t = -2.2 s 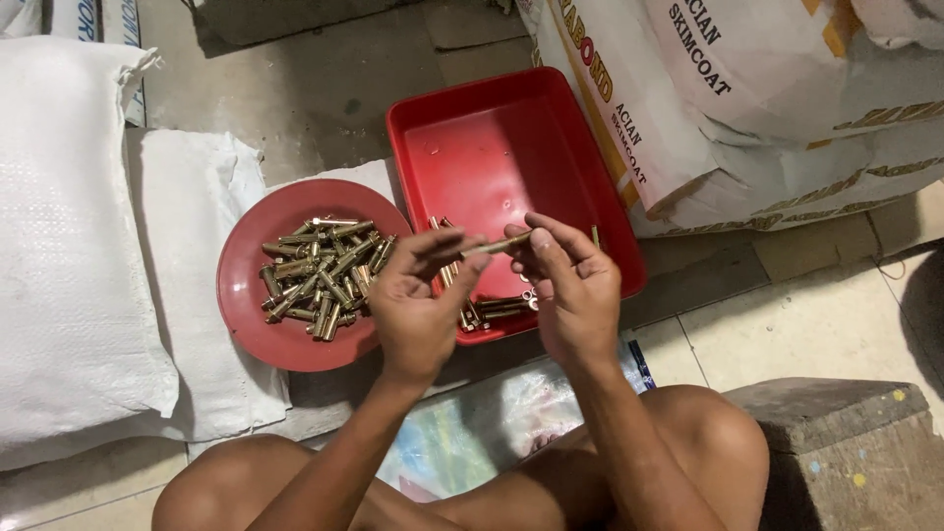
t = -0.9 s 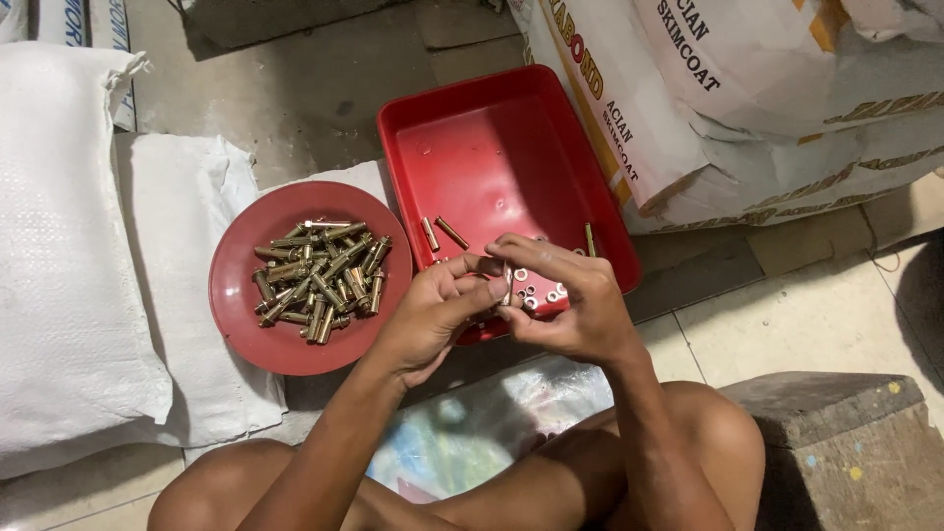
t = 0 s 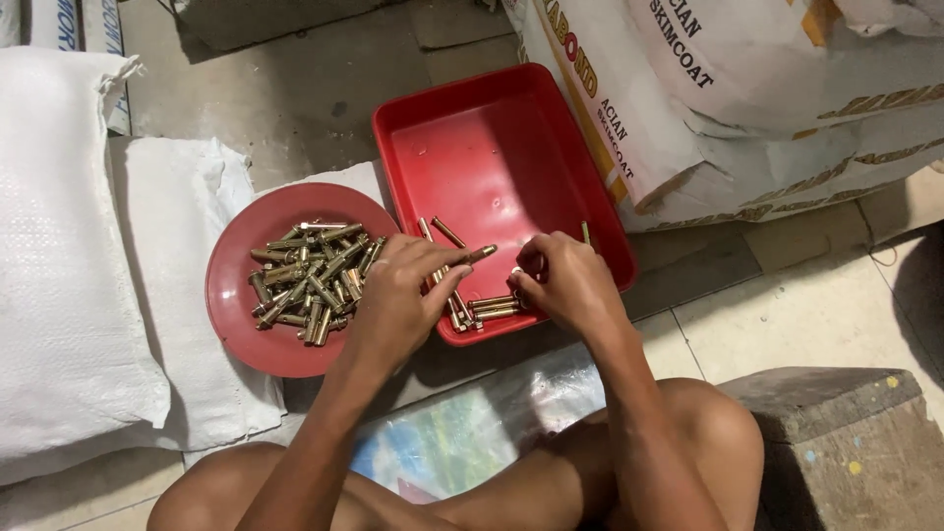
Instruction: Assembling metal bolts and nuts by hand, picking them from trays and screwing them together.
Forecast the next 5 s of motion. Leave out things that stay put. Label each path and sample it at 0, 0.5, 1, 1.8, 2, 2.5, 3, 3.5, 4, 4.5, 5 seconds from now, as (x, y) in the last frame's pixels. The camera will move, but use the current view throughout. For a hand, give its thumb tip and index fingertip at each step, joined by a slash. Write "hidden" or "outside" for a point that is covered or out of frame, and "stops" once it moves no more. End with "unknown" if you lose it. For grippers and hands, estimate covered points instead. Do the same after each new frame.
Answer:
brass sleeve anchor bolt: (472, 257) (485, 259) (498, 259) (498, 266) (501, 266) (467, 245) (453, 241) (454, 240) (458, 246) (460, 252) (480, 263)
small metal washer: hidden (525, 265) (519, 254) (514, 254) (515, 252) (482, 233) (469, 232) (469, 231) (474, 237) (474, 245) (494, 259)
left hand: (464, 272)/(467, 256) (476, 273)/(480, 259) (482, 273)/(488, 260) (492, 281)/(498, 268) (492, 282)/(498, 267) (463, 265)/(467, 250) (450, 257)/(451, 241) (450, 256)/(452, 241) (451, 262)/(453, 248) (448, 268)/(453, 256) (461, 280)/(466, 268)
right hand: (519, 284)/(526, 266) (525, 285)/(525, 271) (525, 252)/(523, 241) (520, 252)/(509, 244) (519, 256)/(511, 242) (506, 269)/(500, 238) (503, 280)/(501, 263) (499, 281)/(492, 250) (479, 312)/(472, 294) (493, 278)/(489, 260) (506, 266)/(500, 246)

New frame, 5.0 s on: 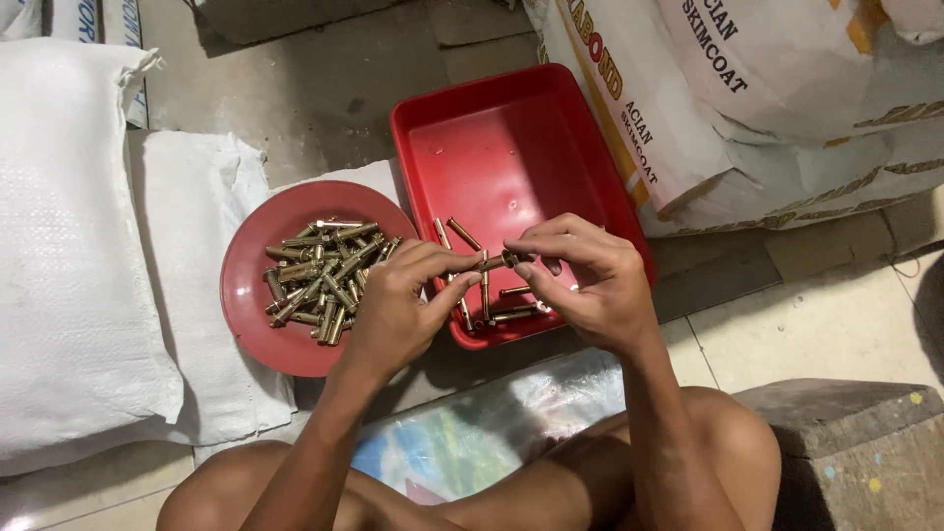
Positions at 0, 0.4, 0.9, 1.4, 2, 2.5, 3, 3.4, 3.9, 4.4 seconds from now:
brass sleeve anchor bolt: (493, 263) (495, 264) (497, 267) (507, 283) (512, 280) (512, 280) (511, 287) stops
small hex nut: (516, 257) (520, 257) (522, 261) (534, 280) (543, 275) (540, 276) (539, 286) (539, 282) (545, 284) (537, 294)
left hand: (473, 279)/(478, 266) (475, 281)/(482, 268) (474, 284)/(481, 272) (486, 293)/(489, 283) (488, 292)/(494, 283) (487, 290)/(494, 281) (488, 297)/(494, 285) (488, 296)/(494, 284) (490, 297)/(494, 286) (487, 286)/(497, 311)
right hand: (520, 266)/(515, 245) (522, 261)/(522, 251) (532, 267)/(545, 279) (533, 271)/(537, 268) (547, 290)/(537, 260) (564, 256)/(561, 287) (556, 264)/(559, 290) (558, 272)/(545, 262) (544, 267)/(544, 292) (532, 312)/(529, 289)

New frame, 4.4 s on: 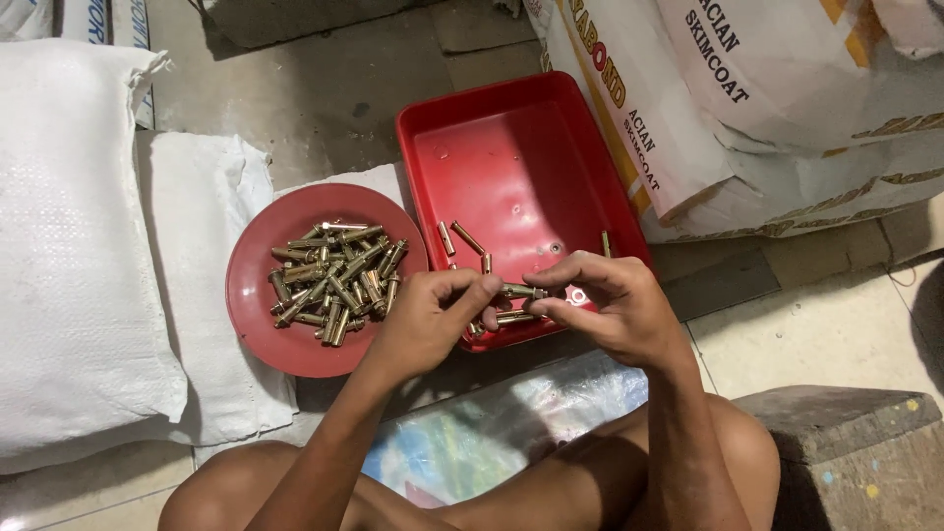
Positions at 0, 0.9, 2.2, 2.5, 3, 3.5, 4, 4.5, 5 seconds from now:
brass sleeve anchor bolt: (516, 291) (508, 280) (498, 277) (486, 279) (394, 244) (342, 215) stops
brass sleeve anchor bolt: hidden hidden hidden hidden hidden hidden (501, 269) (525, 257) (540, 257)
small hex nut: (540, 294) (529, 279) (526, 273) (513, 271) (420, 240) hidden hidden hidden hidden
left hand: (491, 285)/(500, 310) (483, 278)/(491, 302) (480, 288)/(493, 285) (471, 295)/(478, 286) (379, 261)/(384, 242) (461, 274)/(465, 249) (457, 259)/(472, 222) (479, 258)/(480, 233) (521, 307)/(522, 275)
right hand: (535, 311)/(532, 288) (524, 293)/(520, 270) (525, 277)/(520, 267) (510, 269)/(505, 262) (461, 292)/(449, 251) (484, 309)/(483, 267) (502, 289)/(502, 255) (524, 285)/(513, 255) (544, 262)/(556, 216)

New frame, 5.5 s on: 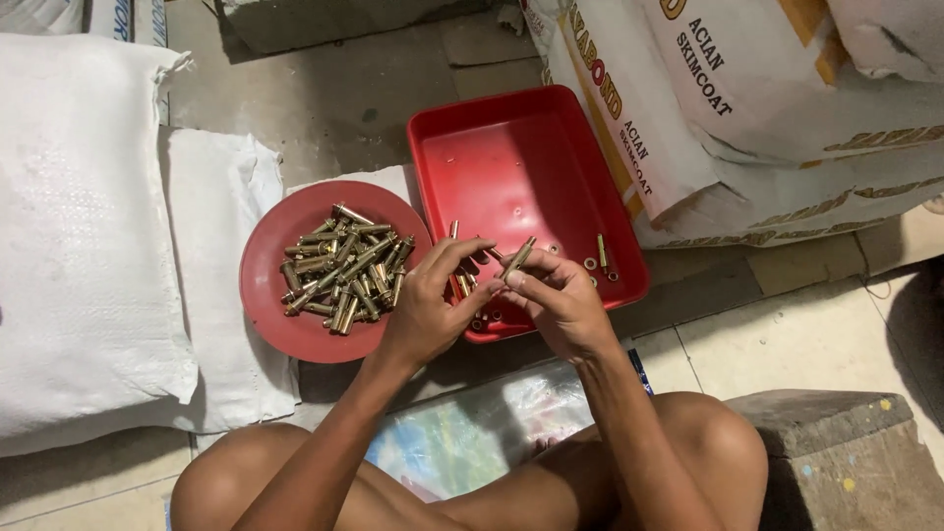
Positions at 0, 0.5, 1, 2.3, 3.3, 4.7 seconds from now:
brass sleeve anchor bolt: (516, 261) (507, 266) (507, 270) (497, 297) (462, 264) (465, 252)
left hand: (500, 284)/(493, 246) (495, 287)/(509, 263) (493, 292)/(499, 270) (502, 307)/(502, 318) (467, 278)/(470, 259) (473, 265)/(478, 252)
right hand: (507, 276)/(502, 258) (498, 283)/(499, 246) (520, 258)/(507, 240) (501, 283)/(500, 288) (502, 319)/(504, 303) (625, 254)/(631, 236)

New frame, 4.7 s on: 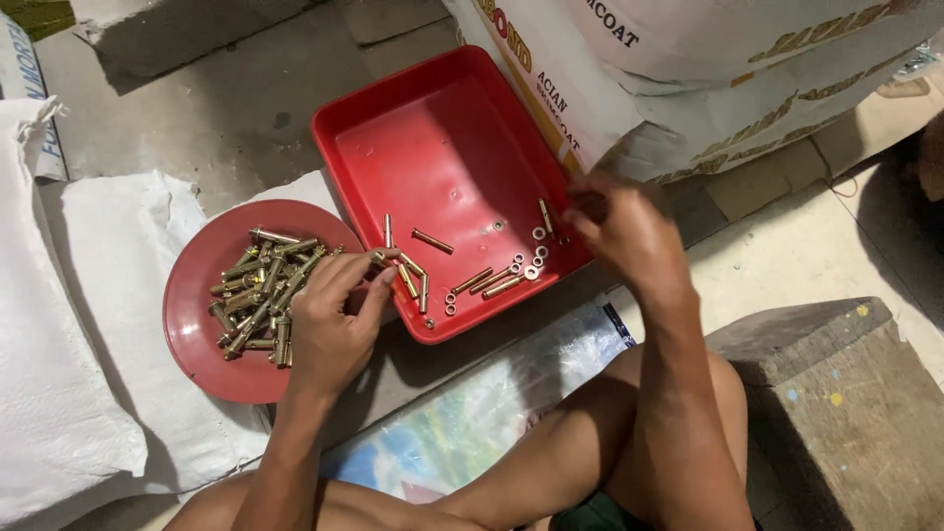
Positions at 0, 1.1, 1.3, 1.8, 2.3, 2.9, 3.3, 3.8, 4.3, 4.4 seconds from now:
brass sleeve anchor bolt: (382, 257) (412, 274) (409, 272) (419, 273) (424, 271) (422, 275) (424, 271) (420, 274) (420, 263) (418, 262)
small metal washer: hidden hidden hidden (461, 256) (429, 268) (423, 272) (424, 266) (419, 268) (426, 258) (424, 258)
left hand: (394, 270)/(398, 254) (412, 289)/(419, 264) (408, 289)/(416, 265) (415, 288)/(424, 268) (419, 288)/(428, 268) (423, 290)/(432, 270) (424, 291)/(434, 270) (424, 295)/(435, 272) (413, 283)/(421, 260) (409, 280)/(417, 259)
right hand: (564, 222)/(570, 200) (495, 269)/(485, 249) (497, 278)/(493, 260) (470, 269)/(463, 254) (438, 272)/(434, 259) (429, 271)/(425, 263) (427, 266)/(422, 257) (423, 269)/(417, 258) (463, 248)/(461, 220) (491, 248)/(487, 225)

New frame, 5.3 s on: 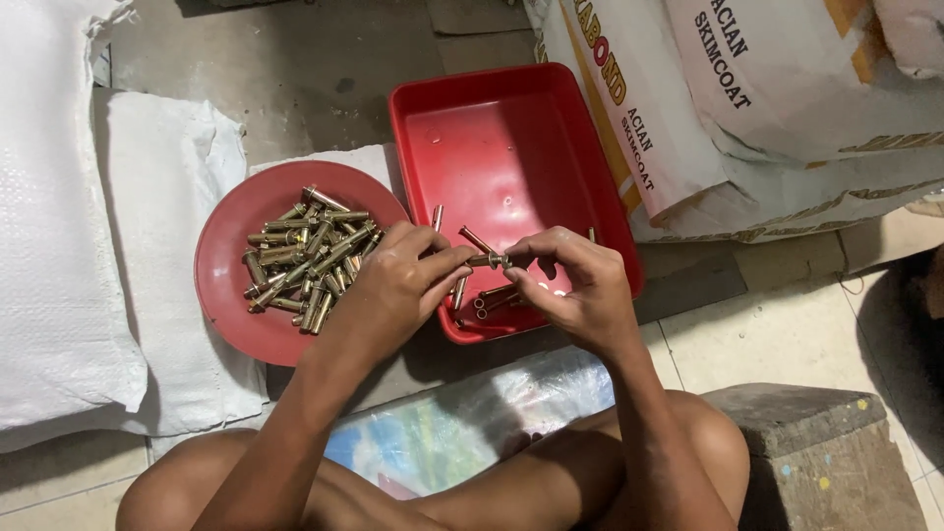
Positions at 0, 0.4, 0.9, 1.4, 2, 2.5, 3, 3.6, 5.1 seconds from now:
brass sleeve anchor bolt: (482, 261) (487, 266) (498, 270) (500, 258) (512, 287) (517, 290) (448, 234) (475, 253) (495, 255)
small metal washer: (494, 260) (499, 266) (511, 270) hidden hidden hidden (470, 230) (496, 252) (522, 253)
left hand: (464, 275)/(470, 259) (469, 278)/(475, 263) (481, 283)/(493, 267) (486, 279)/(497, 254) (514, 323)/(516, 248) (520, 320)/(510, 261) (421, 230)/(455, 239) (450, 239)/(473, 263) (466, 253)/(483, 247)
right hand: (510, 269)/(511, 257) (511, 273)/(514, 261) (525, 279)/(516, 259) (518, 259)/(510, 244) (521, 266)/(509, 256) (524, 267)/(521, 264) (534, 274)/(524, 251) (525, 278)/(520, 255) (536, 251)/(532, 243)

